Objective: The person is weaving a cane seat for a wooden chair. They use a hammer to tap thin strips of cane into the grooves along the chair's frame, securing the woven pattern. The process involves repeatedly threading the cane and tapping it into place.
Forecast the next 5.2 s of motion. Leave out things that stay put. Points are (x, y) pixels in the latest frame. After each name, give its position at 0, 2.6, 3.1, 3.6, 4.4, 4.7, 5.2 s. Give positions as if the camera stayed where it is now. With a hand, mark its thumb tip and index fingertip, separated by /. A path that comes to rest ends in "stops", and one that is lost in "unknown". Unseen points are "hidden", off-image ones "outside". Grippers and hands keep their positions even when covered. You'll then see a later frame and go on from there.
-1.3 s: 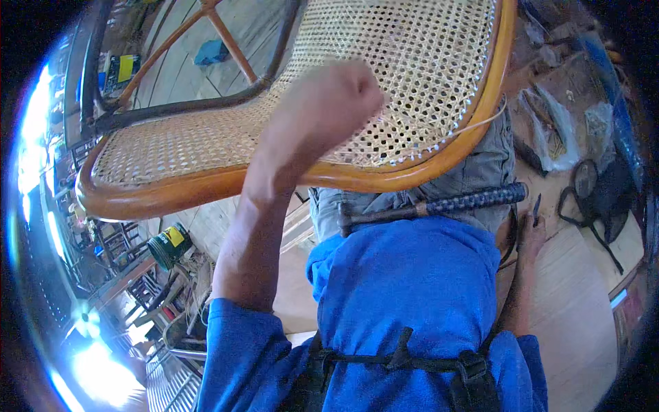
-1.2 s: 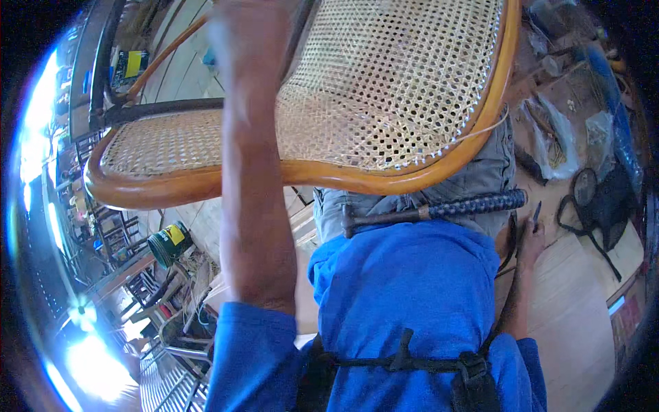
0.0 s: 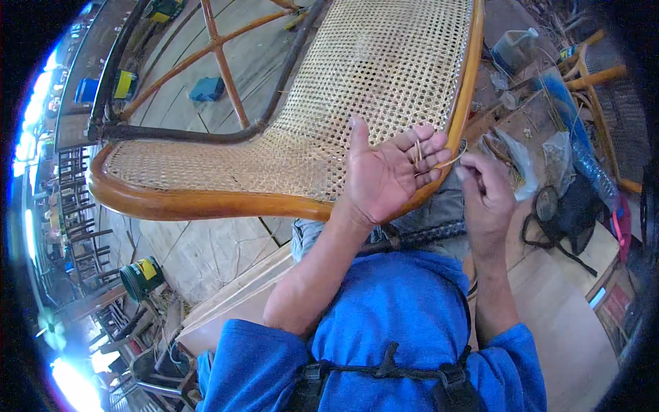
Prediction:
long thin cane strip: (449, 163) (408, 182) stops
right hand: (464, 172)/(466, 156) (383, 214)/(376, 209) (377, 203)/(376, 198) (372, 201)/(372, 193) (378, 206)/(371, 196) stops

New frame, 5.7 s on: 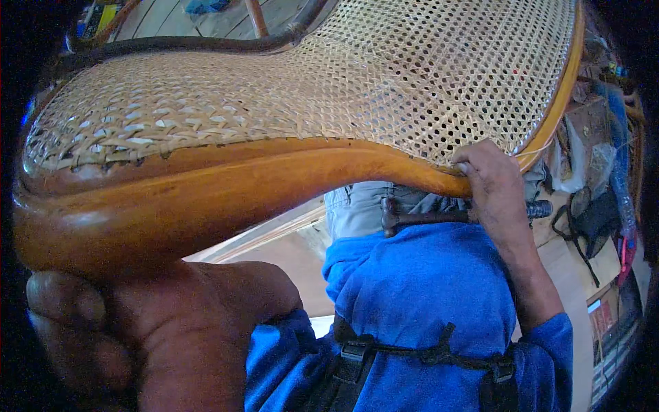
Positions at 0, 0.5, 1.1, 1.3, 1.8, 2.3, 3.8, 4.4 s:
small hammer with black wrapped handle: (457, 216) (457, 216) (481, 206) (502, 235) (517, 177) (510, 196) (530, 172) (536, 168)
long thin cane strip: (517, 156) (520, 151) (522, 146) stops
right hand: (469, 167)/(463, 161) (466, 159)/(464, 153) (466, 238)/(470, 224) (503, 249)/(509, 231) (519, 213)/(526, 203) (522, 215)/(527, 202) (526, 202)/(527, 197) (528, 200)/(527, 188)

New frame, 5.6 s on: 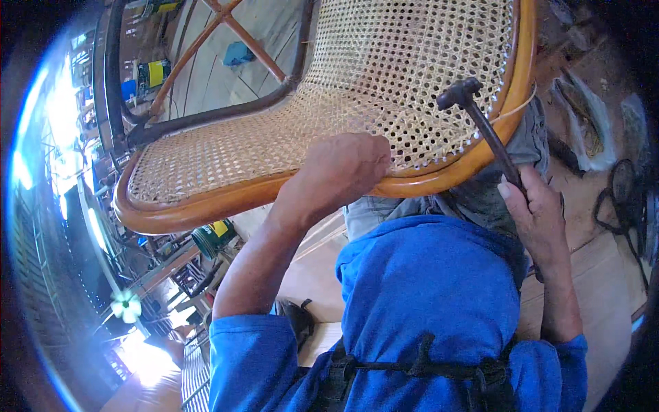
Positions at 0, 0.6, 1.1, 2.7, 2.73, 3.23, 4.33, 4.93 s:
small hammer with black wrapped handle: (502, 157) (495, 163) (458, 220) (542, 188) stops
left hand: (383, 163)/(372, 159) (347, 131)/(339, 132) (378, 163)/(371, 159) (364, 217)/(367, 211) (362, 218)/(365, 212) (322, 192)/(402, 181) (421, 171)/(439, 164) (430, 179)/(447, 193)
right hand: (504, 185)/(510, 183) (504, 200)/(510, 189) (461, 234)/(467, 216) (404, 154)/(408, 150) (408, 147)/(414, 145) (425, 205)/(419, 189) (445, 179)/(436, 168) (458, 195)/(451, 190)

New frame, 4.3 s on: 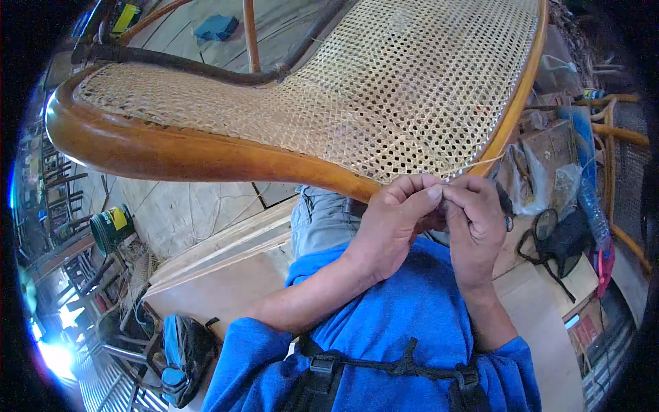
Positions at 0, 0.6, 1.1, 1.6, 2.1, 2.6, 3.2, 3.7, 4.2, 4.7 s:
long thin cane strip: (474, 165) (474, 165) (474, 165) (474, 166) (484, 169) (488, 173) (494, 177) (492, 172) (493, 174) (496, 176)
left hand: (434, 189)/(443, 187) (441, 197)/(447, 211) (483, 110)/(484, 114) (459, 170)/(444, 159) (465, 178)/(452, 167) (469, 182)/(459, 177) (468, 186)/(458, 185) (467, 180)/(458, 183) (471, 177)/(463, 179) (472, 186)/(461, 182)
right hand: (448, 200)/(446, 189) (459, 214)/(455, 208) (447, 188)/(446, 177) (421, 184)/(420, 175) (421, 187)/(420, 177) (417, 182)/(419, 172) (424, 182)/(426, 172) (427, 177)/(423, 175) (426, 182)/(427, 175) (422, 178)/(425, 170)

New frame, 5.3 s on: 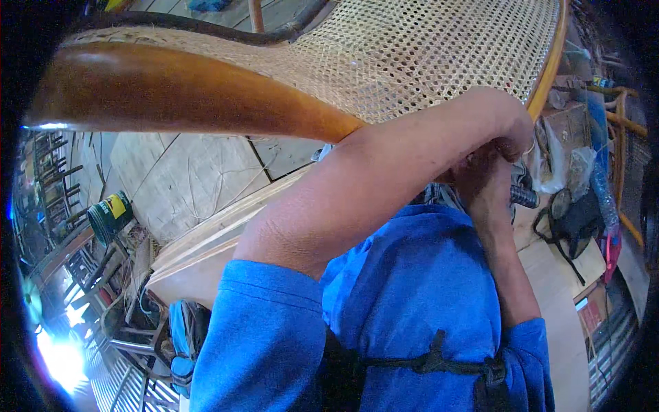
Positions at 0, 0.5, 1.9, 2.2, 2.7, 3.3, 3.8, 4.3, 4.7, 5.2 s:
long thin cane strip: (526, 151) (444, 156) (445, 165) (446, 165) (445, 164) (446, 163) (444, 157) stops
left hand: (501, 157)/(491, 154) (451, 240)/(438, 235) (395, 200)/(403, 198) (394, 200)/(398, 204) (396, 198)/(400, 204) (398, 192)/(397, 205) stops
right hand: (453, 149)/(458, 139) (456, 144)/(455, 141) (457, 152)/(460, 156) (460, 151)/(460, 154) (453, 148)/(462, 152) (458, 150)/(457, 150) (457, 153)/(456, 149) (452, 149)/(456, 141) (451, 148)/(452, 140) (455, 152)/(453, 148)

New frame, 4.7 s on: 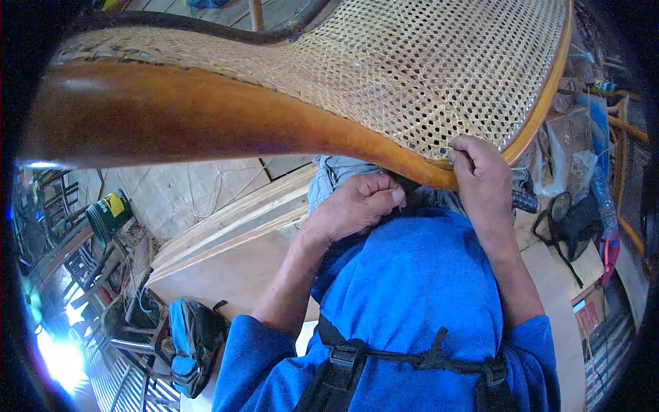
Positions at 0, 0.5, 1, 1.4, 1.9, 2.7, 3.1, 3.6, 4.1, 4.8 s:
small hammer with black wrapped handle: (522, 202) (522, 202) (522, 202) (522, 202) (522, 202) (522, 202) (480, 199) (497, 231) (500, 135) (478, 163)
long thin cane strip: (447, 160) (449, 161) (450, 160) (452, 160) (450, 160) (474, 163) (489, 161) (486, 173) (467, 181) (465, 202)
left hand: (401, 196)/(400, 210) (401, 196)/(400, 210) (404, 196)/(401, 209) (403, 197)/(400, 210) (403, 195)/(398, 210) (395, 194)/(396, 206) (421, 224)/(409, 220) (431, 172)/(435, 159) (431, 174)/(434, 164) (429, 173)/(432, 167)
right hand: (456, 154)/(458, 145) (460, 158)/(458, 153) (463, 164)/(460, 153) (465, 166)/(463, 155) (465, 155)/(463, 154) (489, 165)/(488, 150) (480, 208)/(480, 198) (509, 252)/(511, 232) (501, 194)/(492, 168) (483, 211)/(482, 200)

